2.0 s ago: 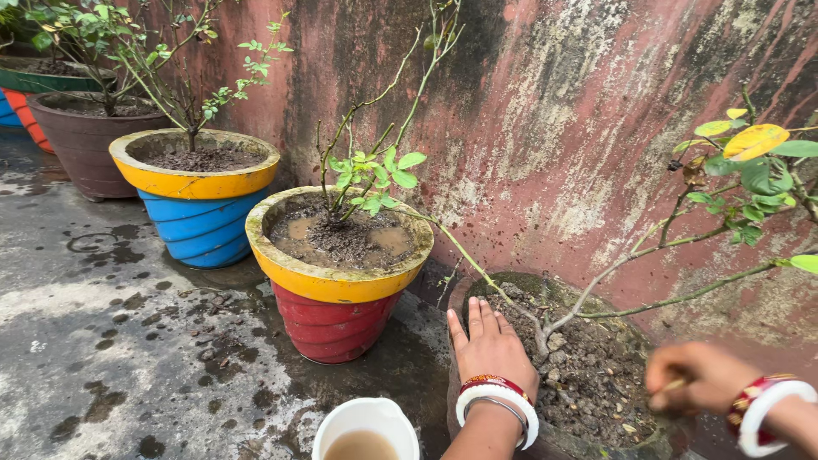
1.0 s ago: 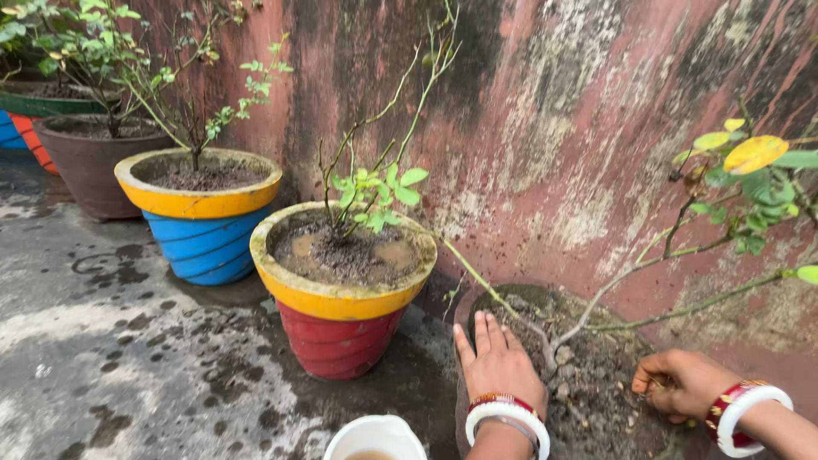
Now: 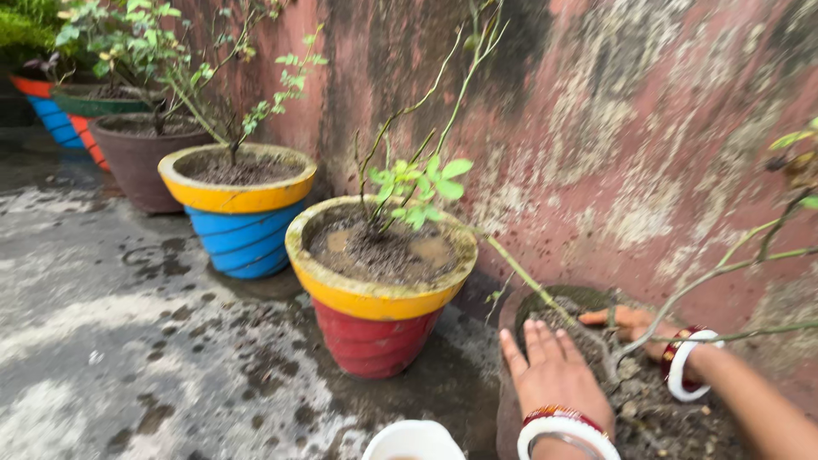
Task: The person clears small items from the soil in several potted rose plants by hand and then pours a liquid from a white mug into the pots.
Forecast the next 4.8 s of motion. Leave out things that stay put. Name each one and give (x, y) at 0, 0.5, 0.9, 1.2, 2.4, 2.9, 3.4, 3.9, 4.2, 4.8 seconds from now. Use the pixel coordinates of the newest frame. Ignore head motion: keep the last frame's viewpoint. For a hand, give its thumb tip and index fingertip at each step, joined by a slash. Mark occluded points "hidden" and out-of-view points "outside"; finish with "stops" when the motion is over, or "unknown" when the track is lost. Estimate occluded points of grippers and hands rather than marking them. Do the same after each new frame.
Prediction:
left hand: (584, 376)/(549, 329) (585, 380)/(550, 334) (585, 380)/(549, 332) (583, 382)/(549, 333) (581, 391)/(547, 337) (578, 385)/(546, 336) (581, 389)/(545, 337) (580, 384)/(546, 336) (578, 380)/(545, 336) (565, 372)/(547, 327)
right hand: (619, 337)/(581, 316) (634, 334)/(623, 332) (668, 358)/(649, 350) (706, 370)/(672, 357) (691, 363)/(676, 350) (703, 406)/(706, 391) (717, 368)/(715, 369) (698, 423)/(705, 419) (698, 431)/(711, 421) (717, 407)/(719, 405)

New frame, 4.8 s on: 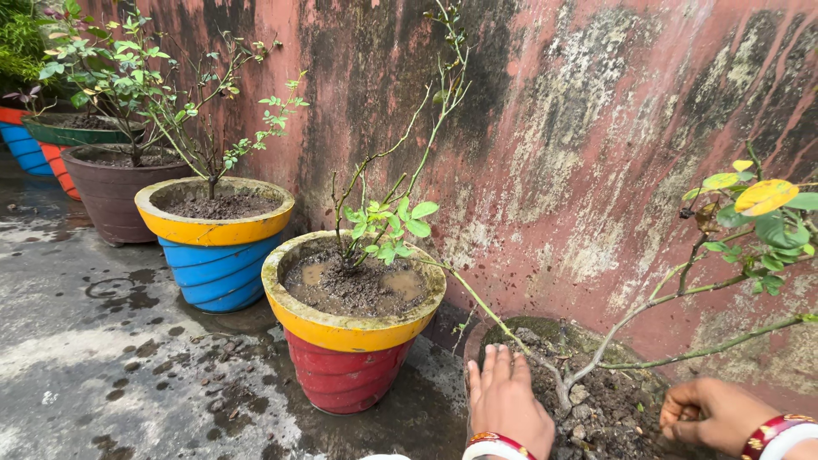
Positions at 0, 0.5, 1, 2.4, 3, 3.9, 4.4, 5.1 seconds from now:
left hand: (529, 400)/(513, 357) (510, 397)/(491, 352) (522, 393)/(479, 349) (535, 390)/(479, 347) stops
right hand: (671, 432)/(673, 430) (661, 409)/(665, 411) (685, 421)/(667, 408) (681, 413)/(670, 408) (678, 413)/(668, 409) (702, 422)/(674, 410) (707, 423)/(675, 409) (686, 408)/(673, 400)

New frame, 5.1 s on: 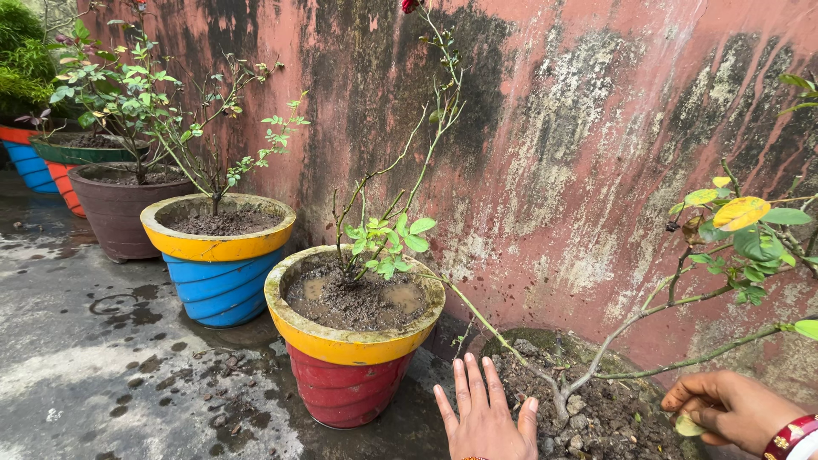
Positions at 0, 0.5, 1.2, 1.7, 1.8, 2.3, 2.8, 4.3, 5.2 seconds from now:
pale yellow-green fallen leaves: (688, 424) (680, 423) (679, 438) (681, 442) (682, 443) (687, 443) (678, 445) hidden hidden
left hand: (531, 399)/(478, 359) (532, 400)/(478, 360) (532, 401)/(480, 360) (533, 401)/(480, 360) (532, 401)/(480, 361) (536, 405)/(485, 364) (540, 397)/(487, 357) (563, 409)/(495, 354) (581, 419)/(503, 360)
right hand: (684, 414)/(671, 406) (690, 423)/(671, 408) (685, 436)/(667, 419) (689, 437)/(672, 426) (691, 435)/(672, 428) (688, 436)/(669, 427) (687, 433)/(666, 421) (676, 453)/(666, 447) outside

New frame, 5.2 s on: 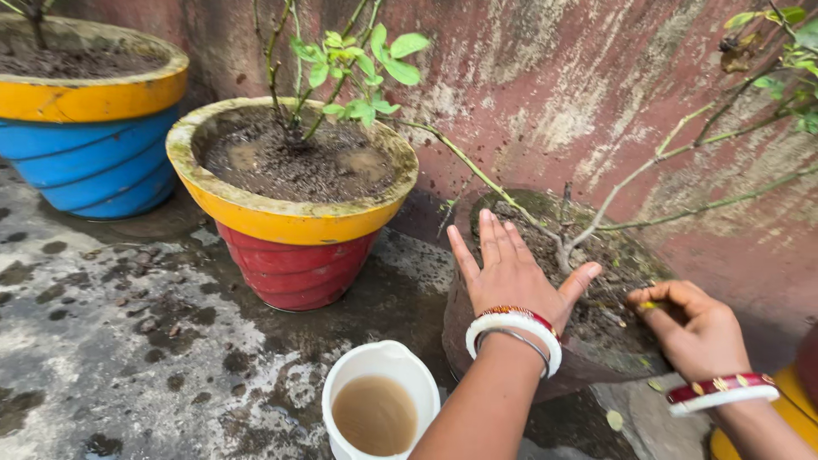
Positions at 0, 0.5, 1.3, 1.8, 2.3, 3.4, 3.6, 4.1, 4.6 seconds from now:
small yellowish leaf: hidden hidden hidden hidden hidden (630, 306) (630, 305) (635, 295) (650, 294)
left hand: (598, 269)/(503, 221) (595, 270)/(504, 225) (602, 278)/(508, 228) (602, 279)/(510, 229) (535, 244)/(501, 225) (533, 264)/(505, 226) stops
right hand: (644, 315)/(633, 305) (638, 304)/(639, 296) (624, 301)/(619, 290) (614, 303)/(612, 293) (638, 295)/(621, 286) (609, 317)/(607, 309) (612, 319)/(605, 306) (605, 305)/(600, 297) (613, 301)/(635, 312)

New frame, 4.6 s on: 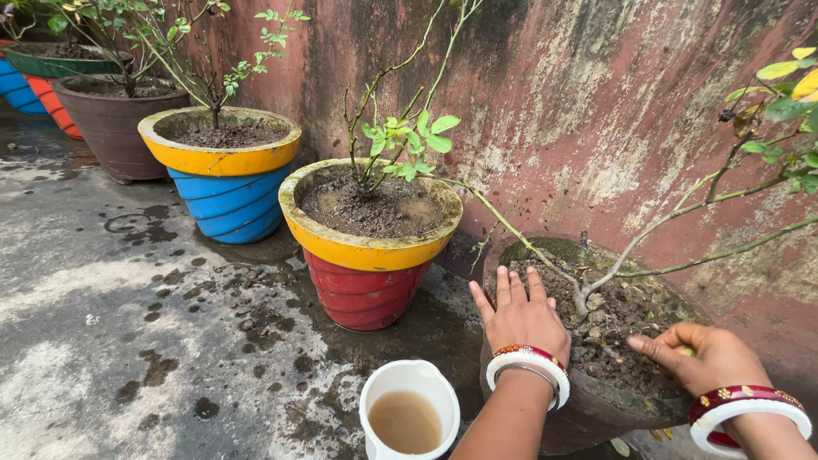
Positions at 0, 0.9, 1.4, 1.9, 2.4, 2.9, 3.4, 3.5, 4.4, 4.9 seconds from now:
left hand: (549, 301)/(526, 268) (552, 304)/(531, 271) (550, 305)/(529, 272) (555, 303)/(531, 270) (552, 301)/(529, 268) (561, 306)/(534, 263) (558, 307)/(534, 270) (558, 306)/(535, 269) (549, 322)/(530, 273) (551, 322)/(520, 304)
right hand: (644, 353)/(670, 367) (749, 365)/(737, 349) (661, 393)/(658, 368) (669, 394)/(669, 379) (664, 367)/(664, 359) (732, 355)/(730, 343) (672, 340)/(668, 323) (654, 333)/(649, 312) (623, 358)/(625, 319) (652, 310)/(635, 296)

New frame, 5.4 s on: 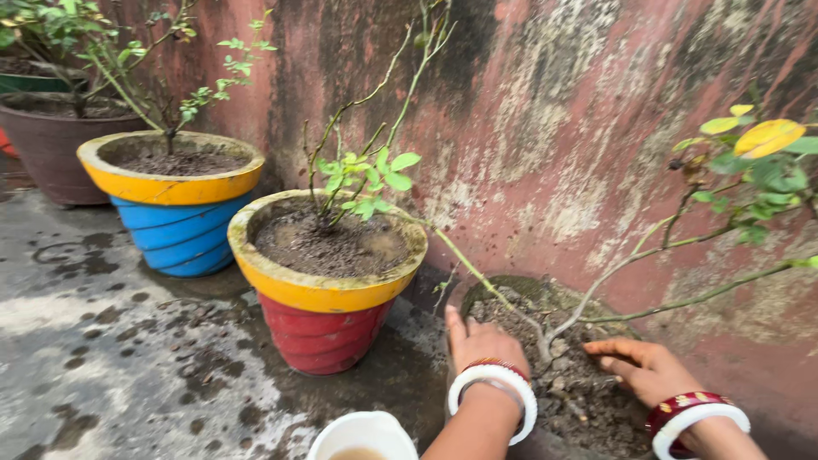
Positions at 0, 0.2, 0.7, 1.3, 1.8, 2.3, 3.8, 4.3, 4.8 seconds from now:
short muddy twig: hidden hidden hidden (637, 307) (699, 326) (683, 335) (566, 406) (566, 406) hidden
left hand: (508, 348)/(497, 329) (510, 348)/(505, 353) (508, 342)/(510, 329) (614, 309)/(623, 298) (676, 331)/(669, 315) (661, 349)/(668, 294) (521, 370)/(526, 288) (518, 375)/(521, 292) (520, 358)/(521, 290)
right hand: (601, 361)/(587, 351) (609, 364)/(598, 355) (600, 354)/(595, 345) (664, 322)/(649, 314) (698, 306)/(663, 309) (695, 332)/(674, 316) (646, 406)/(619, 387) (627, 383)/(615, 362) (593, 377)/(586, 359)

